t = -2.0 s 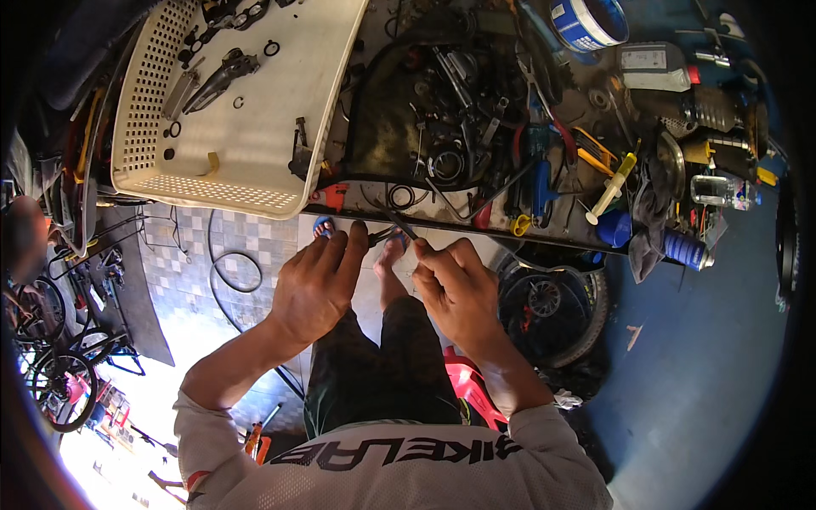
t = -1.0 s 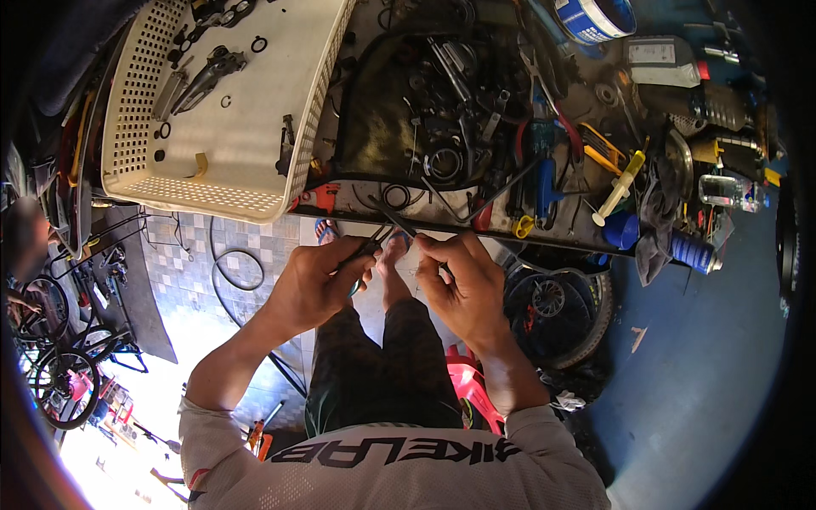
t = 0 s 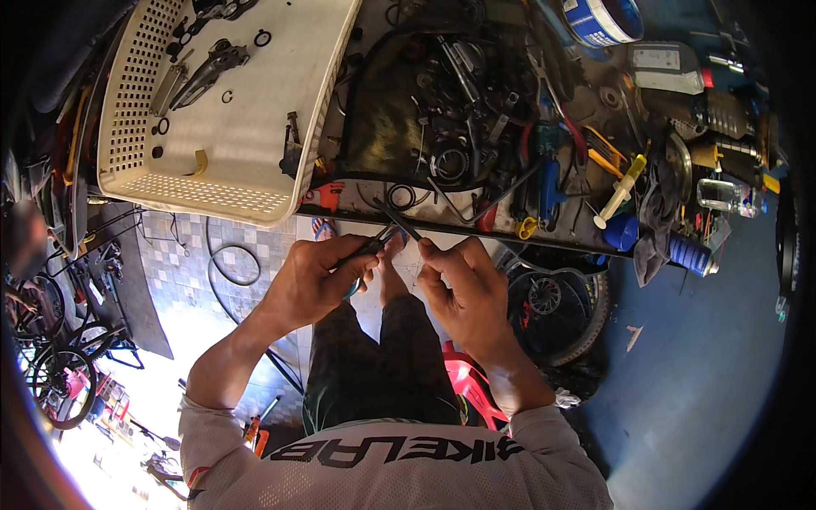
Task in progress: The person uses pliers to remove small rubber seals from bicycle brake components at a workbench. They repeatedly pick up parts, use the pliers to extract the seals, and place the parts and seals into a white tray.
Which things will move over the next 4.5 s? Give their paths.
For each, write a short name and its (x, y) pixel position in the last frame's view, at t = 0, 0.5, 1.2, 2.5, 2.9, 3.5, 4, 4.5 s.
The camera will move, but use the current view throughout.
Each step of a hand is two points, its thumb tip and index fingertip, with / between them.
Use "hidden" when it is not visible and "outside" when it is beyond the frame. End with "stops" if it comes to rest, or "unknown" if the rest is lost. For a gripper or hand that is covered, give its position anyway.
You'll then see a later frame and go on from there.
teal-handled snap-ring pliers: (369, 250) (374, 256) (390, 279) (387, 280) (386, 280) (371, 277) (352, 240) (363, 228)
slim metal file: (405, 227) (433, 239) (414, 224) (402, 222) (394, 217) (398, 220) (400, 236) (404, 225)
left hand: (370, 259)/(375, 259) (374, 261)/(383, 267) (371, 264)/(395, 281) (368, 254)/(388, 273) (369, 256)/(390, 259) (382, 290)/(377, 298) (346, 258)/(338, 246) (351, 248)/(330, 255)
right hand: (423, 260)/(422, 247) (441, 268)/(446, 255) (440, 250)/(439, 236) (432, 249)/(426, 235) (425, 247)/(422, 234) (419, 255)/(419, 243) (423, 268)/(422, 249) (420, 262)/(419, 233)

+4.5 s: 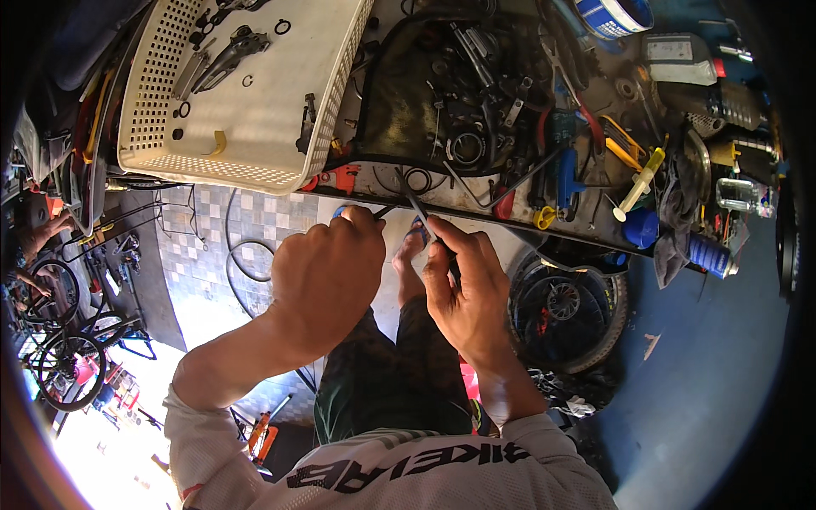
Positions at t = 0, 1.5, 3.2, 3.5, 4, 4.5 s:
slim metal file: (420, 210) (416, 210) (398, 210) stops
left hand: (366, 234)/(345, 240) (375, 233)/(365, 234) (369, 250)/(362, 239) (389, 242)/(363, 238) (382, 245)/(362, 240) (380, 247)/(365, 241)
right hand: (435, 250)/(435, 218) (432, 248)/(426, 227) (410, 265)/(406, 229) (415, 260)/(408, 236) (411, 260)/(407, 229) (408, 264)/(408, 231)

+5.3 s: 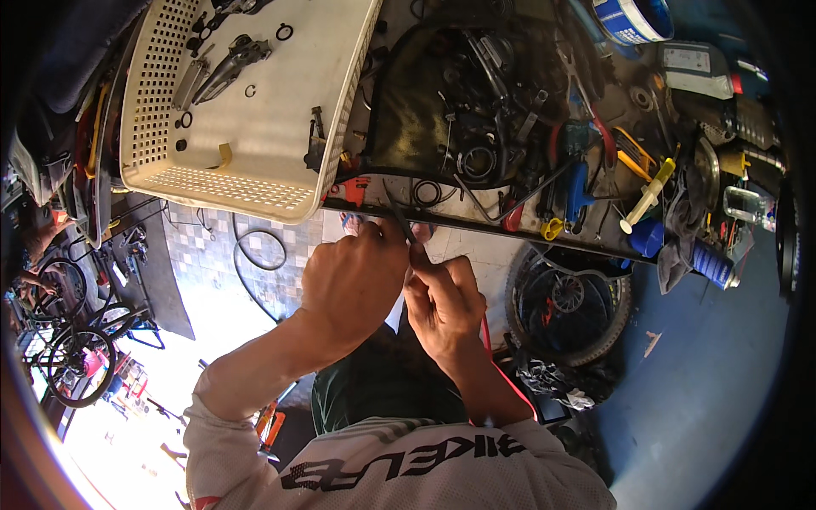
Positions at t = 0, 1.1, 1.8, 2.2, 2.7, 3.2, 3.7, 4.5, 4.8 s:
slim metal file: (402, 222) (416, 214) (413, 213) (414, 215) (408, 207) (407, 206) (418, 224) (447, 232) (431, 230)
left hand: (385, 255)/(374, 246) (402, 247)/(375, 245) (404, 244)/(377, 250) (396, 247)/(380, 248) (387, 250)/(378, 244) (389, 251)/(379, 246) (386, 246)/(379, 245) (384, 241)/(373, 240) (376, 241)/(372, 222)
right hand: (409, 271)/(411, 242) (433, 259)/(430, 232) (420, 266)/(421, 230) (419, 261)/(423, 229) (417, 261)/(418, 232) (417, 263)/(414, 233) (415, 263)/(420, 236) (461, 277)/(464, 254) (444, 275)/(445, 251)

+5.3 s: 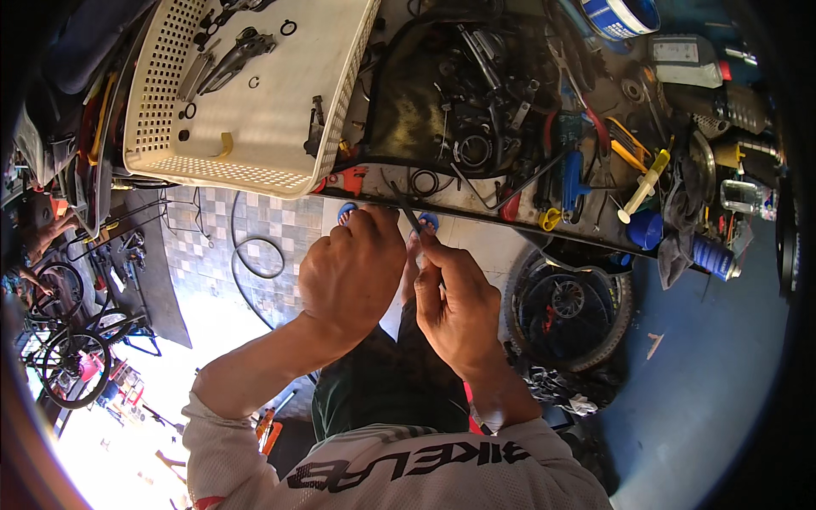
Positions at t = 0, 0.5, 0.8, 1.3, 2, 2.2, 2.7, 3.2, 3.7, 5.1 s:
slim metal file: (409, 213) (405, 212) (405, 212) (405, 210) (416, 207) (412, 204) (404, 205) (405, 205) (404, 205) (442, 210)
left hand: (391, 236)/(364, 220) (376, 239)/(369, 231) (386, 234)/(369, 233) (393, 232)/(367, 234) (378, 225)/(366, 228) (384, 221)/(371, 223) (388, 218)/(369, 227) (387, 222)/(372, 227) (385, 224)/(375, 224) (376, 226)/(371, 217)
right hand: (423, 267)/(424, 236) (423, 266)/(420, 233) (426, 268)/(421, 234) (420, 279)/(418, 231) (432, 251)/(433, 219) (424, 249)/(426, 218) (421, 250)/(418, 219) (423, 253)/(418, 221) (423, 253)/(419, 221) (451, 244)/(454, 221)

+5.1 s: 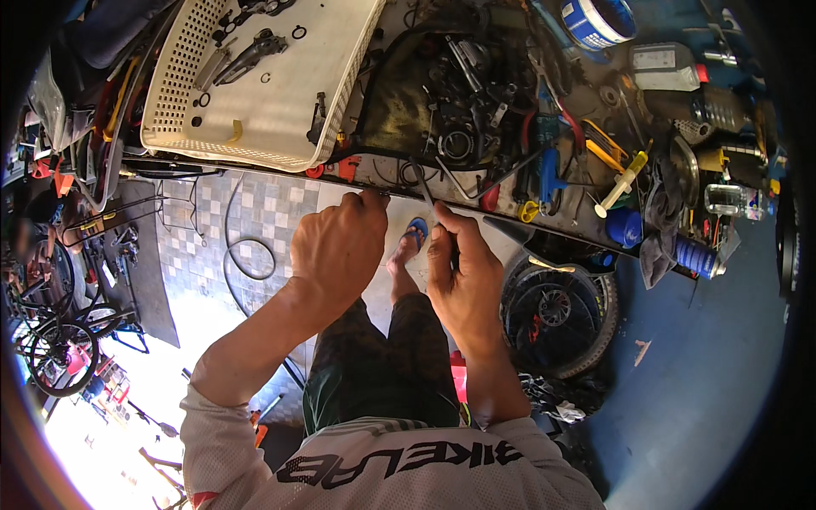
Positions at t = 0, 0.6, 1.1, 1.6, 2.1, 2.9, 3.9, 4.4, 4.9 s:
teal-handled snap-ring pliers: (384, 196) (379, 200) (349, 232) (343, 218) (358, 213) (475, 350) (638, 417) (626, 374) (438, 39)
slim metal file: (427, 195) (405, 208) (431, 214) (435, 214) (442, 205) (491, 162) stops
left hand: (367, 216)/(363, 207) (371, 232)/(360, 212) (365, 258)/(378, 213) (363, 234)/(367, 196) (378, 227)/(373, 190) (478, 378)/(514, 326) (642, 430)/(696, 415) (604, 434)/(657, 388) (273, 27)/outside
right hand: (436, 232)/(439, 209) (422, 247)/(420, 222) (443, 261)/(447, 236) (444, 265)/(450, 242) (455, 246)/(458, 221) (535, 374)/(493, 354) (614, 434)/(578, 417) (572, 394)/(595, 346) (407, 114)/(505, 138)

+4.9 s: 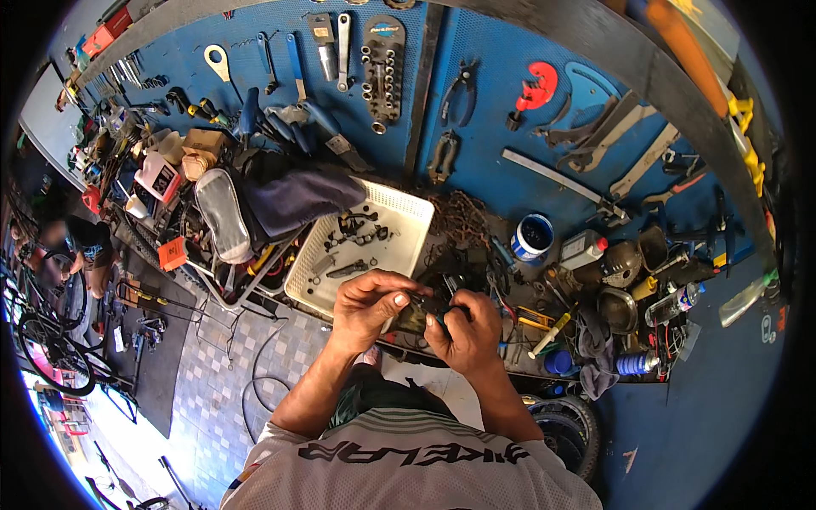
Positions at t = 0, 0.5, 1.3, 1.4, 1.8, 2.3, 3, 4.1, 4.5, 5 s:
teal-handled snap-ring pliers: (432, 305) (429, 330) (490, 290) (492, 293) (445, 277) (440, 274) (404, 254) stops
dark metal derailleur part: (348, 269) (348, 269) (356, 267) (348, 258) (354, 281) (355, 280) (339, 225) (333, 232) stops
left hand: (406, 301)/(410, 289) (300, 249)/(311, 263) (354, 275)/(349, 262) (348, 269)/(343, 257) (356, 287)/(353, 276) (356, 285)/(353, 279) (360, 236)/(355, 225) (366, 247)/(356, 232) (370, 245)/(358, 231) (374, 246)/(358, 235)
right hand: (425, 319)/(448, 323) (413, 328)/(422, 326) (478, 295)/(482, 290) (477, 293)/(482, 288) (436, 283)/(446, 272) (427, 278)/(437, 267) (397, 263)/(409, 238) stops

